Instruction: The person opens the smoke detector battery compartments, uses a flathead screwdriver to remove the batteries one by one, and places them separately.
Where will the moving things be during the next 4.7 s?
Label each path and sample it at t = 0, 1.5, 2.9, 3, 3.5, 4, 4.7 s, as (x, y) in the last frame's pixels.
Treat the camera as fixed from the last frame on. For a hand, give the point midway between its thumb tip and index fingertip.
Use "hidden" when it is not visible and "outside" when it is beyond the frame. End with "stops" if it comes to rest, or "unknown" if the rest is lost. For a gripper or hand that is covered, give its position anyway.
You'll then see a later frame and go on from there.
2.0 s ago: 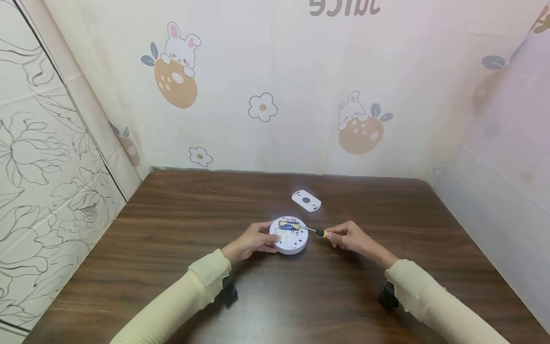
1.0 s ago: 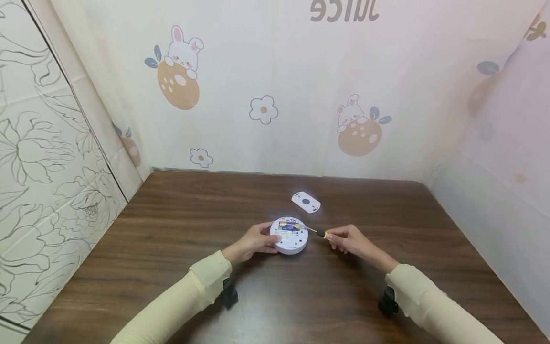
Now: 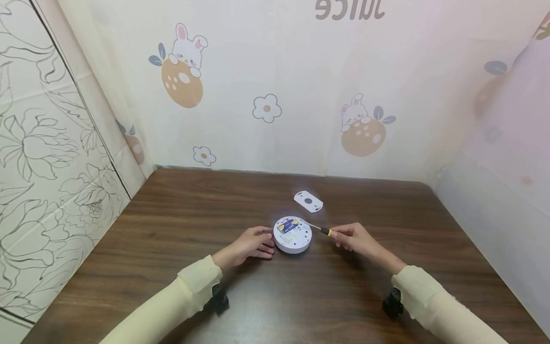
yellow-handled screwdriver: (326, 231) (326, 232) (313, 230) (312, 230) (318, 229) (322, 231) (325, 236)
blue and gold battery: (286, 226) (293, 238) stops
left hand: (280, 235) (286, 224) stops
right hand: (339, 235) (338, 237) (327, 224) (325, 224) (335, 229) (335, 231) (339, 237)

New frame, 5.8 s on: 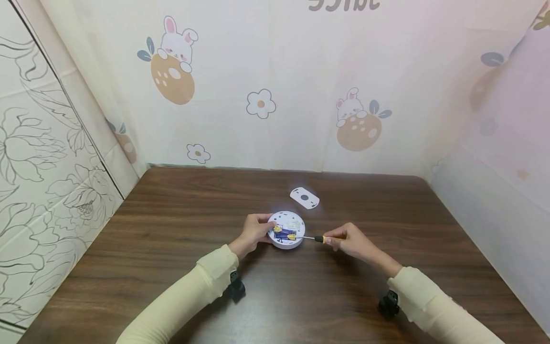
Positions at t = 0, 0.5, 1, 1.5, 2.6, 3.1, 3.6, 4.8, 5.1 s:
yellow-handled screwdriver: (321, 239) (319, 238) (314, 234) (314, 232) (330, 220) (331, 222) (331, 224) (327, 225) (326, 226)
right hand: (333, 241) (332, 242) (328, 241) (329, 238) (344, 220) (346, 223) (347, 226) (344, 220) (325, 218)

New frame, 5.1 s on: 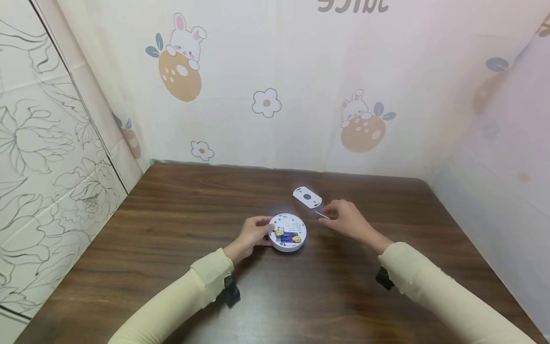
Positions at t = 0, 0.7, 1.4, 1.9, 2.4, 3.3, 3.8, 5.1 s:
blue and gold battery: (291, 239) (289, 239) (290, 239) (291, 238) (291, 221) (286, 195) (282, 190) (279, 196)
right hand: (329, 218) (301, 238) (301, 240) (302, 236) (303, 222) (298, 196) (293, 191) (290, 195)

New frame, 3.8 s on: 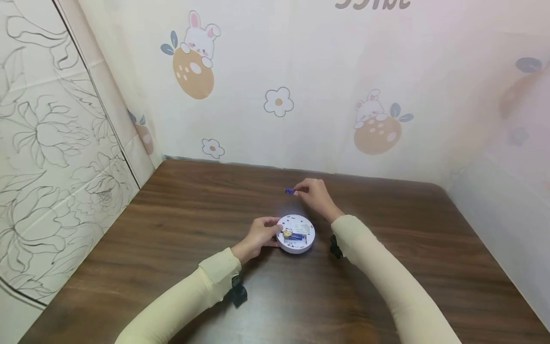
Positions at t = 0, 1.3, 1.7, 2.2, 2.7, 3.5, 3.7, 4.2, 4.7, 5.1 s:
blue and gold battery: (293, 235) (293, 235) (293, 235) (293, 235) (293, 235) (293, 235) (294, 234) (294, 234) (295, 230) (297, 218)
right hand: (303, 192) (300, 196) (300, 196) (303, 194) (309, 197) (301, 227) (299, 236) (298, 238) (299, 233) (302, 222)

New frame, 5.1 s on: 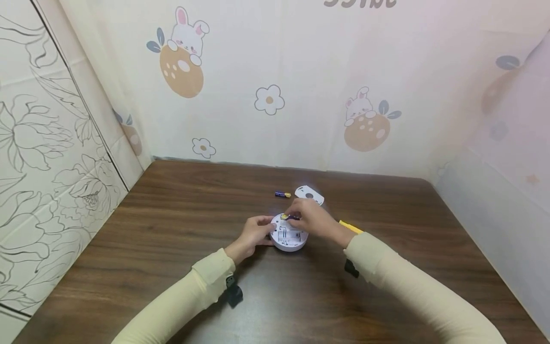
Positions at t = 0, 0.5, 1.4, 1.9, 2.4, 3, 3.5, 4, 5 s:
blue and gold battery: (290, 217) (286, 203) stops
right hand: (294, 221) (293, 207) (289, 202) (289, 201) (288, 203) (289, 202) (301, 191) (311, 186) (321, 199)

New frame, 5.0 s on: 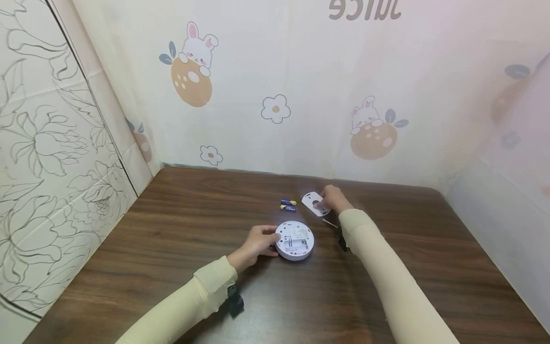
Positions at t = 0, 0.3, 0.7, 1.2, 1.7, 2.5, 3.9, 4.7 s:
white cover plate: (315, 204) (316, 204) (315, 202) (315, 202) (310, 210) (295, 233) stops
right hand: (327, 206) (328, 203) (329, 197) (329, 195) (321, 205) (304, 224) (299, 229) (299, 230)

